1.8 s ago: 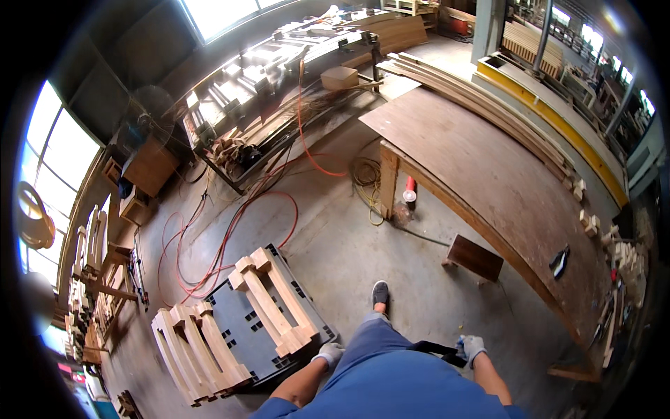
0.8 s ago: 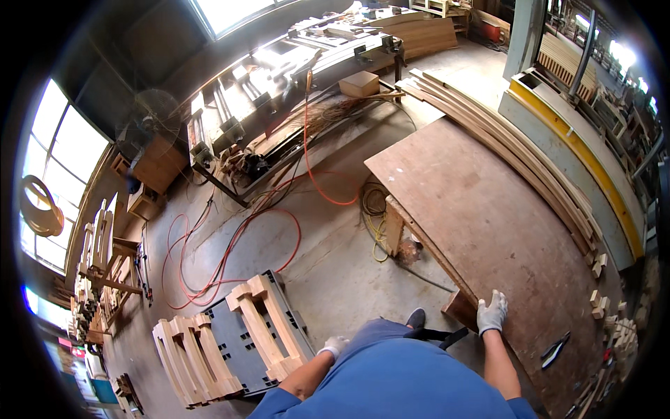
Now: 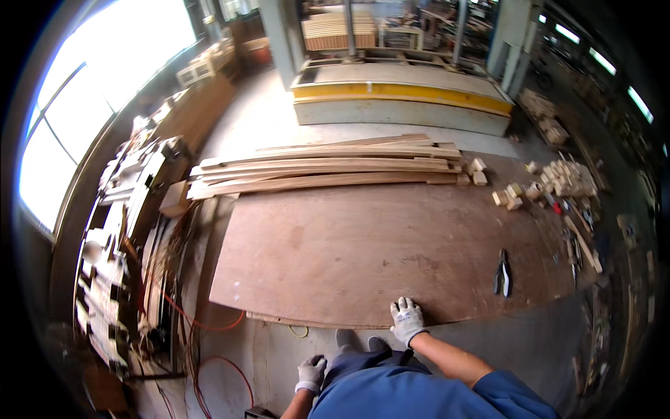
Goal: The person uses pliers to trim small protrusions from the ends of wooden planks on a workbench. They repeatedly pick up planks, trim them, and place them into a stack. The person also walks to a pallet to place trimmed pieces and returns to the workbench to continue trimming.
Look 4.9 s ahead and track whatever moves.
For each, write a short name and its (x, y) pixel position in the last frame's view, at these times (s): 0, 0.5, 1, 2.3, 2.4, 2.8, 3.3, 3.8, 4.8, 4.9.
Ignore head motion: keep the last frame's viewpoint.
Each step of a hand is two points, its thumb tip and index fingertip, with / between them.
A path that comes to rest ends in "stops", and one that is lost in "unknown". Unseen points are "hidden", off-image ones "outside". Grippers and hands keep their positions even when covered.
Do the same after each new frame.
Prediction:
pliers with black and blue handles: (504, 274) (504, 274) (504, 263) (524, 261) stops
bundle of long wooden planks: (330, 168) (330, 168) (330, 168) (330, 168) (330, 168) (357, 176) (354, 180) (355, 183) (344, 211) (343, 219)
left hand: (325, 360)/(323, 357) (345, 309)/(344, 294) (343, 314)/(336, 293) (367, 208)/(359, 196) (367, 197)/(358, 184) (358, 147)/(344, 140) (367, 160)/(346, 155) (368, 168)/(350, 164) (370, 196)/(352, 189) (369, 206)/(352, 197)
right hand: (393, 327)/(394, 304) (392, 325)/(399, 306) (480, 287)/(497, 275) (436, 225)/(452, 212) (437, 225)/(452, 212) (438, 228)/(453, 213) (438, 229)/(454, 214) (434, 211)/(454, 189) (433, 240)/(441, 204) (433, 252)/(443, 215)

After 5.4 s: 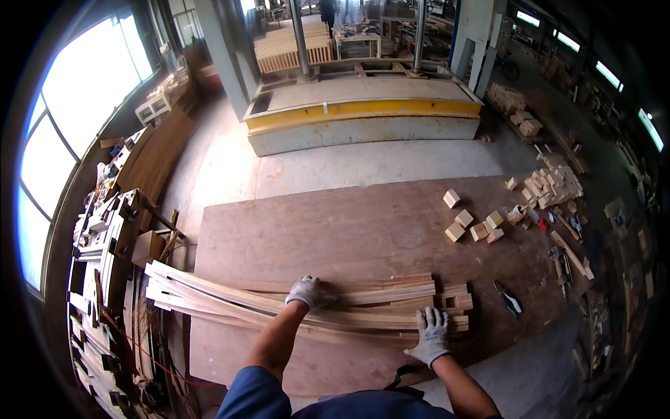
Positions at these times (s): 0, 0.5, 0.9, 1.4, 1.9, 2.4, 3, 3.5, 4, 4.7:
pliers with black and blue handles: (508, 299) (508, 299) (508, 299) (503, 298) (495, 304) (466, 347) (459, 353) (455, 350) (439, 381) (433, 386)
long narrow wooden plank: hidden hidden hidden hidden hidden hidden (325, 327) (339, 330) (336, 333) (329, 339)
bundle of long wooden planks: (309, 308) (312, 311) (335, 314) (337, 311) (315, 313) (291, 308) (321, 305) (327, 300) (333, 301) (336, 299)
left hand: (336, 298)/(318, 282) (361, 347)/(349, 310) (356, 340)/(345, 303) (354, 339)/(343, 301) (356, 327)/(348, 298) (351, 318)/(357, 294) (349, 301)/(357, 273) (357, 341)/(359, 319) (352, 346)/(351, 331) (370, 355)/(365, 337)
right hand: (407, 350)/(421, 310) (407, 346)/(418, 309) (406, 340)/(416, 305) (499, 316)/(512, 299) (488, 325)/(498, 314) (464, 366)/(480, 343) (454, 370)/(471, 354) (452, 371)/(468, 356) (445, 388)/(432, 389) (427, 403)/(420, 398)

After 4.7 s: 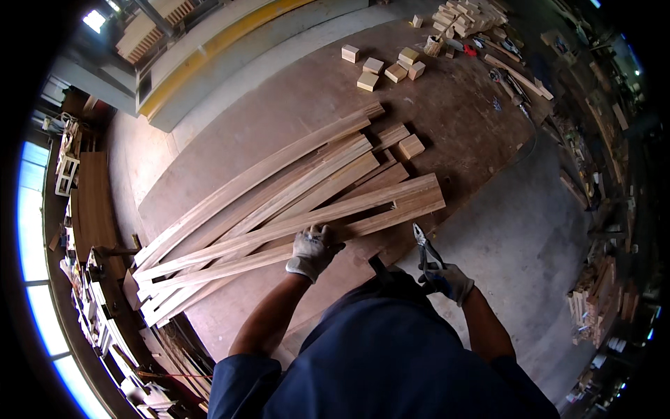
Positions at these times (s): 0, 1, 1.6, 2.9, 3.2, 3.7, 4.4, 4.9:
pliers with black and blue handles: (426, 249) (417, 238) (406, 236) (421, 245) (424, 246) (427, 251) (443, 256) (455, 226)
long narrow wooden plank: (293, 249) (287, 234) (273, 253) (335, 264) (338, 264) (339, 262) (348, 259) (370, 239)
bundle of long wooden planks: (277, 206) (271, 207) (247, 217) (277, 206) stops
left hand: (343, 245)/(328, 229) (305, 219)/(288, 201) (298, 222)/(287, 217) (341, 241)/(329, 215) (332, 253)/(320, 236) (348, 271)/(340, 248) (349, 265)/(346, 256) (391, 233)/(385, 218)
right hand: (430, 270)/(421, 268) (420, 253)/(417, 253) (414, 246)/(416, 250) (427, 258)/(426, 255) (429, 265)/(428, 262) (430, 268)/(427, 267) (443, 272)/(439, 271) (448, 243)/(442, 248)

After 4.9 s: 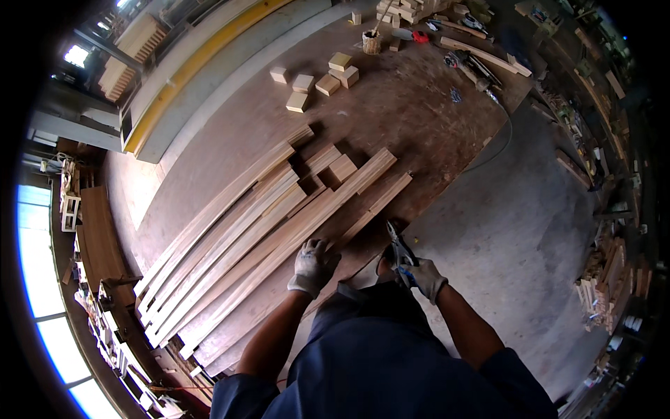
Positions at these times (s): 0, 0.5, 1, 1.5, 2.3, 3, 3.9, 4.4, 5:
pliers with black and blue handles: (400, 249) (392, 250) (385, 249) (386, 249) (385, 262) (384, 259) stops
long narrow wooden plank: (312, 268) (316, 269) (313, 277) (315, 275) (302, 287) (300, 281) (278, 297) stops
left hand: (336, 258)/(330, 244) (348, 249)/(352, 231) (358, 256)/(356, 227) (358, 258)/(359, 229) (337, 266)/(339, 247) (332, 264)/(332, 249) (343, 262)/(339, 245) stops
right hand: (402, 263)/(398, 268) (392, 267)/(385, 271) (384, 268)/(373, 267) (382, 266)/(369, 267) (393, 273)/(387, 286) (403, 268)/(407, 260) (393, 270)/(402, 262) (389, 273)/(396, 268) (386, 273)/(387, 278)

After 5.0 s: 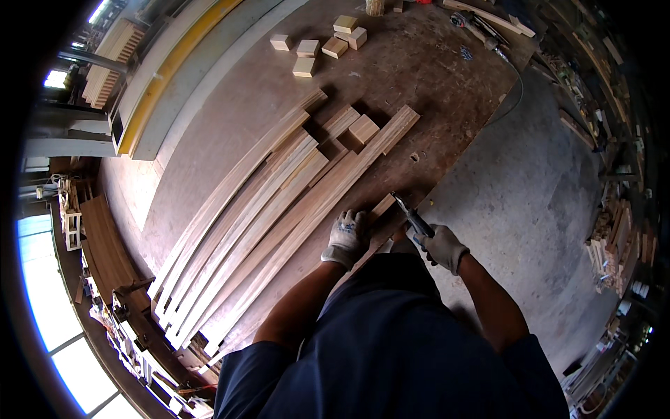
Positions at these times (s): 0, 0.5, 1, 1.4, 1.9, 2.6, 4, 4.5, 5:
pliers with black and blue handles: (414, 218) (428, 216) (425, 212) (420, 214) (414, 213) (415, 214) (419, 227) (417, 197) (408, 176)
long narrow wooden plank: (306, 277) (306, 272) (306, 276) (306, 277) (305, 277) (306, 276) (302, 283) (300, 288) (332, 253)
left hand: (369, 229)/(365, 214) (368, 229)/(367, 214) (368, 229)/(366, 212) (370, 228)/(367, 213) (371, 229)/(367, 213) (369, 228)/(367, 213) (353, 246)/(352, 230) (355, 241)/(351, 232) (345, 234)/(348, 234)
right hand: (416, 236)/(417, 242) (427, 230)/(419, 237) (425, 233)/(431, 231) (425, 236)/(432, 230) (423, 233)/(432, 217) (418, 233)/(426, 232) (425, 237)/(423, 242) (414, 204)/(413, 210) (399, 200)/(417, 189)

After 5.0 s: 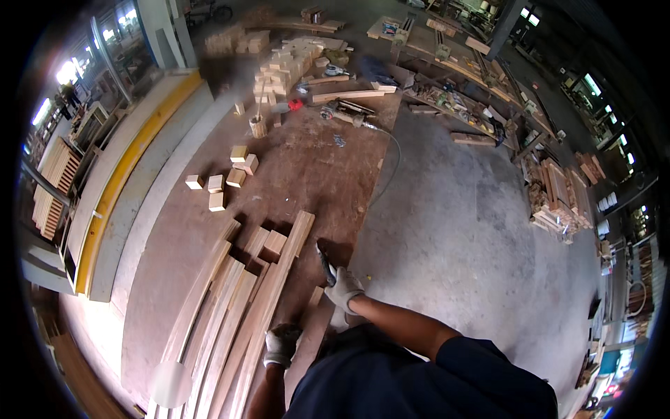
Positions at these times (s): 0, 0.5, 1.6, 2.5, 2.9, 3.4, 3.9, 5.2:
pliers with black and blue handles: (326, 265) (328, 263) (333, 266) (368, 288) (342, 285) (339, 294) (350, 295) (352, 303)
long narrow wooden plank: (291, 351) (276, 389) (225, 361) outside (269, 393) (276, 365) (274, 376) (273, 384)
left hand: (296, 332)/(297, 331) (289, 369)/(275, 363) (283, 416)/(273, 411) outside outside (257, 412)/(259, 412) (277, 382)/(273, 386) (288, 355)/(282, 349)
right hand: (325, 287)/(338, 273) (328, 288)/(339, 269) (340, 282)/(338, 271) (383, 311)/(367, 309) (357, 308)/(342, 297) (352, 314)/(343, 311) (362, 314)/(354, 309) (359, 321)/(359, 321)

